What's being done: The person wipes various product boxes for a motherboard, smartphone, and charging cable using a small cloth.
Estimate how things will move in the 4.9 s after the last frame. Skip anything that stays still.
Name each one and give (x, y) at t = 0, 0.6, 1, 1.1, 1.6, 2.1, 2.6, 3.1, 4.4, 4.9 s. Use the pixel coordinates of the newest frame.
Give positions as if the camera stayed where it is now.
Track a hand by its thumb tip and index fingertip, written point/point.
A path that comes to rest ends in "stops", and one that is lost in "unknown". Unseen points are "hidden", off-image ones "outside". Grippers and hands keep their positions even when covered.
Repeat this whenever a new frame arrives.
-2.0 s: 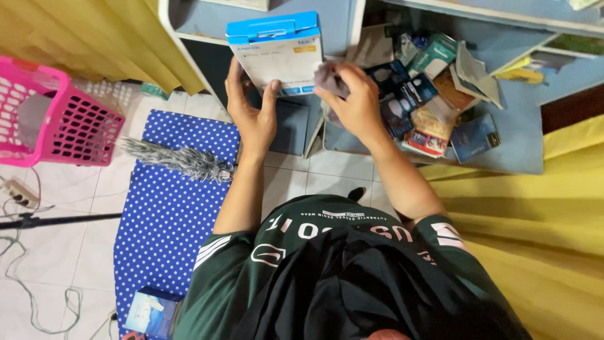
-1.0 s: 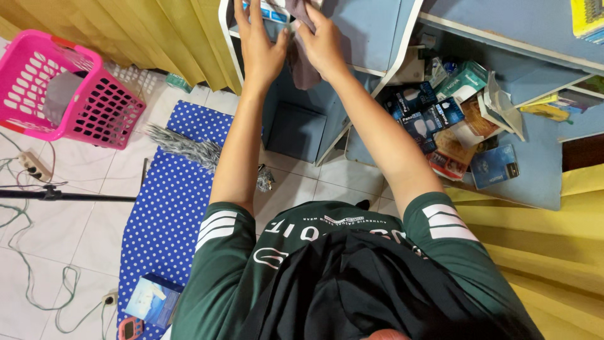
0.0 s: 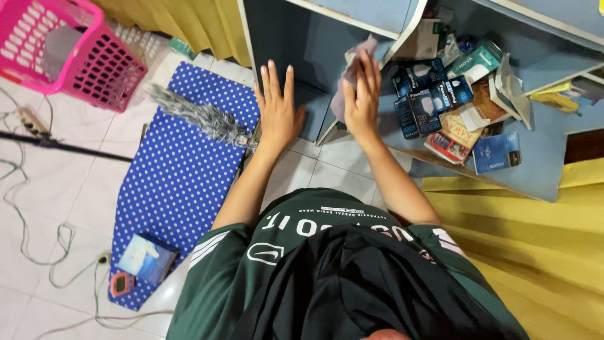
small mauve cloth: (349, 77) (313, 146) (289, 175) (285, 180) (269, 186) (266, 179) (263, 176) (227, 150) (355, 116) (357, 89)
blue Silviang box: (147, 260) (147, 260) (147, 260) (147, 260) (147, 260) (170, 254) (163, 218) (140, 189) (365, 133) (335, 122)
left hand: (302, 108)/(287, 66) (283, 188)/(262, 160) (261, 212)/(235, 193) (254, 219)/(226, 202) (237, 237)/(196, 243) (240, 233)/(196, 242) (214, 204)/(209, 196) (196, 183)/(227, 157) (304, 146)/(329, 125) (296, 144)/(321, 121)
right hand: (345, 81)/(356, 58) (311, 154)/(310, 137) (291, 179)/(283, 162) (286, 183)/(277, 167) (271, 189)/(263, 176) (269, 183)/(262, 171) (262, 173)/(257, 160) (239, 181)/(222, 151) (350, 131)/(371, 91) (361, 99)/(376, 56)

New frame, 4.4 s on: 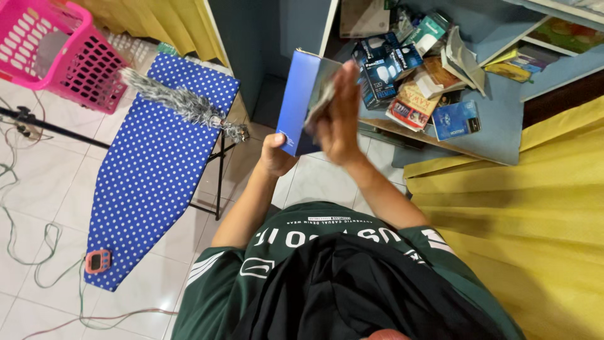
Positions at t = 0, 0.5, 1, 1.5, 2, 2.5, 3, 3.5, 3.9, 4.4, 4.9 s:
small mauve cloth: (323, 102) (322, 75) (330, 53) (330, 57) (312, 79) (255, 96) (274, 69) (284, 67) (342, 65) (307, 71) (275, 85)
blue Silviang box: (308, 102) (274, 91) (242, 76) (241, 67) (252, 87) (233, 24) (238, 38) (254, 31) (284, 44) (258, 34) (270, 40)
left hand: (280, 138)/(305, 117) (272, 136)/(297, 113) (262, 136)/(294, 97) (265, 122)/(296, 92) (271, 137)/(301, 78) (245, 82)/(285, 70) (259, 93)/(283, 89) (298, 98)/(265, 31) (279, 104)/(253, 30) (266, 77)/(248, 30) (246, 73)/(266, 43)
right hand: (320, 117)/(337, 77) (326, 85)/(337, 41) (325, 68)/(335, 31) (328, 68)/(342, 32) (325, 79)/(306, 58) (256, 112)/(264, 69) (280, 73)/(298, 24) (285, 65)/(311, 21) (322, 73)/(362, 6) (296, 77)/(323, 41) (269, 108)/(264, 60)

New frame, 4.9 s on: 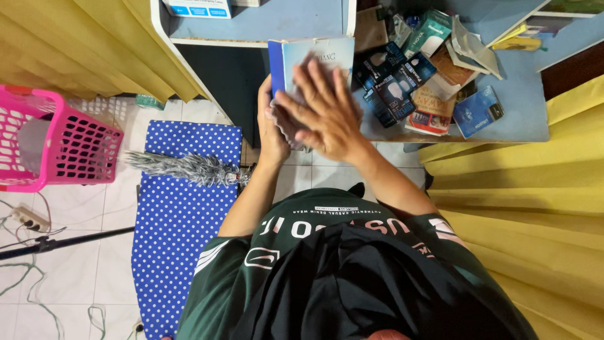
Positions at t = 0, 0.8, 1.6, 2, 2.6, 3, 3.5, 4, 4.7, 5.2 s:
small mauve cloth: (297, 111) (306, 97) (333, 95) (352, 83) (354, 69) (319, 82) (315, 95) (335, 81) (323, 69) (350, 73)
blue Silviang box: (310, 80) (298, 78) (291, 79) (315, 98) (321, 100) (284, 70) (292, 61) (287, 71) (308, 85) (323, 103)
left hand: (270, 108)/(278, 74) (269, 103)/(273, 72) (291, 97)/(271, 68) (321, 117)/(287, 73) (323, 121)/(291, 77) (280, 90)/(254, 69) (282, 91)/(286, 75) (281, 96)/(256, 76) (314, 116)/(275, 77) (326, 128)/(299, 83)
right hand: (297, 135)/(282, 91) (304, 102)/(322, 55) (323, 107)/(333, 62) (343, 108)/(365, 31) (366, 74)/(364, 24) (318, 94)/(333, 55) (311, 130)/(316, 95) (330, 90)/(344, 53) (319, 90)/(315, 55) (341, 79)/(334, 62)

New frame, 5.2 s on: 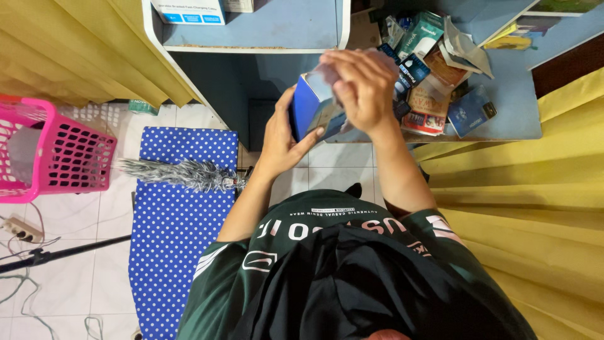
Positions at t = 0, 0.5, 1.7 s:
small mauve cloth: (344, 76) (350, 75) (305, 83)
blue Silviang box: (318, 106) (314, 97) (294, 109)
left hand: (322, 131)/(294, 87) (313, 124)/(281, 82) (296, 152)/(304, 119)
right hand: (336, 82)/(328, 65) (348, 81)/(349, 47) (311, 96)/(303, 55)

